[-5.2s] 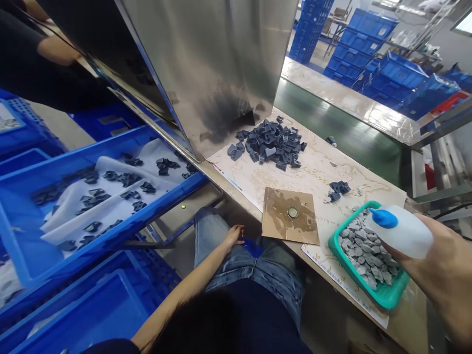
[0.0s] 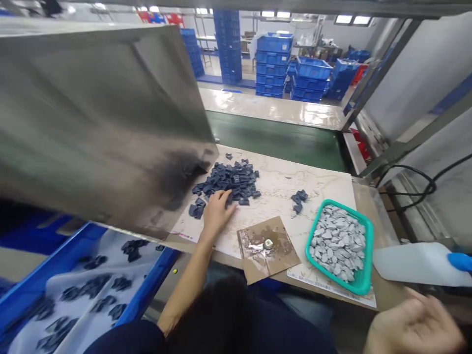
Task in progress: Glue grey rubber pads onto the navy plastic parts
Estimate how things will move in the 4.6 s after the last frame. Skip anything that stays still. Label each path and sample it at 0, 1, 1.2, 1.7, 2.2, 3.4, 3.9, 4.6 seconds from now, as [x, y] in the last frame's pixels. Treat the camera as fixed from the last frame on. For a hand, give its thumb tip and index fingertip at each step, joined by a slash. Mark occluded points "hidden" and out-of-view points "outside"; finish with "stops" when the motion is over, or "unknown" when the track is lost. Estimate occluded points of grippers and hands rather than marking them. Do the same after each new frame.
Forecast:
navy plastic part: hidden [222, 196] [219, 195] [194, 209] [189, 209] [198, 218] [198, 218] [216, 215]
grey rubber pad: hidden [304, 226] [288, 225] [262, 232] [249, 229] [258, 239] [254, 237] [267, 234]
left hand: [234, 205]/[232, 195] [224, 197]/[220, 192] [225, 197]/[222, 192] [229, 226]/[230, 220] [219, 223]/[224, 222] [220, 225]/[224, 223] [220, 224]/[225, 223] [252, 235]/[254, 233]
right hand: [393, 281]/[402, 263] [303, 229]/[307, 224] [286, 228]/[291, 223] [262, 235]/[267, 229] [249, 235]/[254, 230] [261, 238]/[266, 244] [256, 236]/[267, 244] [269, 227]/[279, 237]

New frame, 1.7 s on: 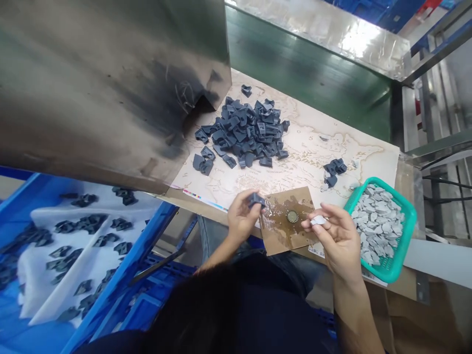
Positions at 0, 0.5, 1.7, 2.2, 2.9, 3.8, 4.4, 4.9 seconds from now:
navy plastic part: [256, 201] [227, 185] [246, 205] [244, 204] hidden hidden [330, 174] [391, 97]
grey rubber pad: [318, 221] [297, 213] [299, 223] [291, 216] [326, 225] [313, 233] [353, 174] [402, 103]
left hand: [260, 198]/[258, 187] [245, 190]/[245, 187] [247, 194]/[246, 188] [246, 193]/[246, 187] [297, 219]/[289, 210] [305, 228]/[295, 219] [248, 185]/[241, 169] [216, 171]/[219, 158]
right hand: [313, 223]/[316, 213] [290, 217]/[292, 207] [297, 218]/[297, 221] [288, 212]/[296, 220] [331, 218]/[332, 227] [307, 228]/[311, 234] [319, 162]/[321, 168] unknown

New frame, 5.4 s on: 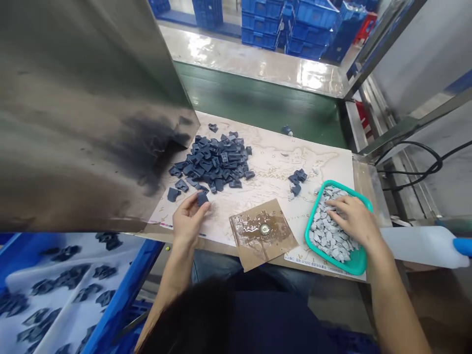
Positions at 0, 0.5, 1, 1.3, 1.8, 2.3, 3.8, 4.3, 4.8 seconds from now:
navy plastic part: [201, 199] [224, 207] [223, 208] [224, 206] [222, 206] [223, 207] [236, 241] [282, 145] [287, 134]
grey rubber pad: hidden [330, 209] [287, 221] [269, 209] [258, 225] [258, 226] [246, 240] [289, 144] [291, 140]
left hand: [209, 200]/[200, 192] [230, 210]/[227, 202] [230, 210]/[230, 202] [230, 210]/[231, 201] [229, 209]/[231, 200] [225, 211]/[234, 201] [249, 245]/[251, 235] [209, 188]/[204, 180] [211, 189]/[209, 182]
right hand: [329, 211]/[325, 208] [333, 212]/[323, 208] [294, 220]/[293, 216] [276, 217]/[280, 208] [261, 226]/[259, 225] [260, 226]/[258, 229] [249, 242]/[248, 241] [287, 145]/[289, 145] [297, 136]/[300, 139]

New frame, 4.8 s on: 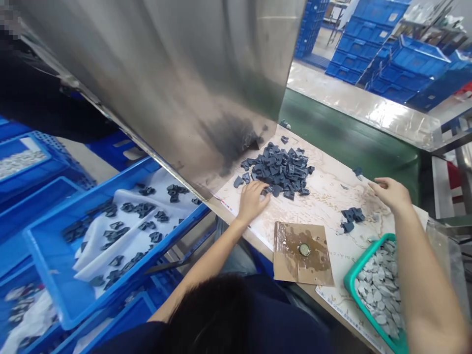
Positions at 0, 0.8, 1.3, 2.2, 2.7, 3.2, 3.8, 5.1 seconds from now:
navy plastic part: [264, 192] [273, 209] [275, 217] [282, 231] [283, 232] [283, 233] [297, 249] [356, 173]
grey rubber pad: hidden hidden [372, 272] [314, 254] [303, 249] [303, 248] [313, 255] [362, 173]
left hand: [268, 194]/[269, 188] [273, 210]/[271, 204] [281, 218]/[275, 213] [288, 233]/[282, 225] [289, 235]/[283, 227] [291, 237]/[284, 230] [304, 250]/[296, 246] [265, 203]/[261, 191]
right hand: [367, 179]/[369, 183] [367, 279]/[361, 270] [370, 275]/[369, 267] [317, 256]/[310, 253] [310, 255]/[298, 250] [306, 250]/[298, 248] [314, 259]/[315, 256] [359, 176]/[357, 174]

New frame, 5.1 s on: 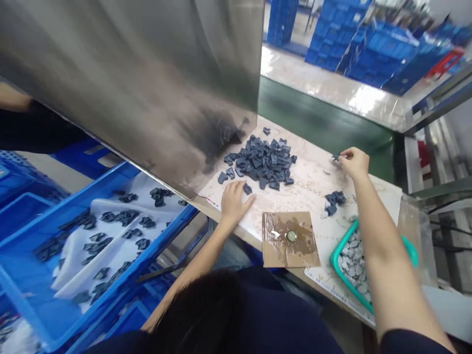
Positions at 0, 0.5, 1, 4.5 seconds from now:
navy plastic part: [336, 157] [345, 158] [320, 139] hidden
left hand: [251, 195]/[246, 183] [251, 195]/[252, 186] [252, 193]/[254, 184] [242, 189]/[241, 181]
right hand: [339, 159]/[337, 158] [345, 160]/[347, 160] [314, 137]/[317, 135] [382, 271]/[379, 261]

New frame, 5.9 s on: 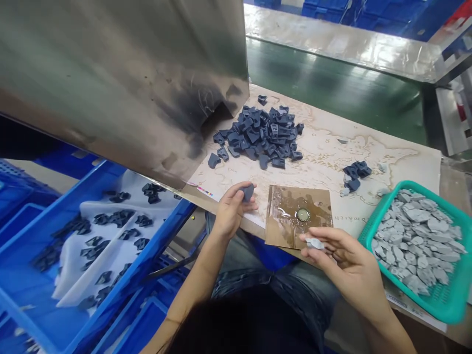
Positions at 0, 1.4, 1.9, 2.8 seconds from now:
navy plastic part: [247, 192] [283, 231] [291, 240] [288, 249]
grey rubber pad: [315, 243] [320, 227] [311, 244] [306, 248]
left hand: [242, 189]/[249, 184] [297, 241]/[293, 228] [306, 254]/[298, 242] [303, 260]/[305, 242]
right hand: [308, 246]/[304, 232] [323, 225]/[314, 220] [310, 246]/[307, 240] [310, 244]/[302, 242]

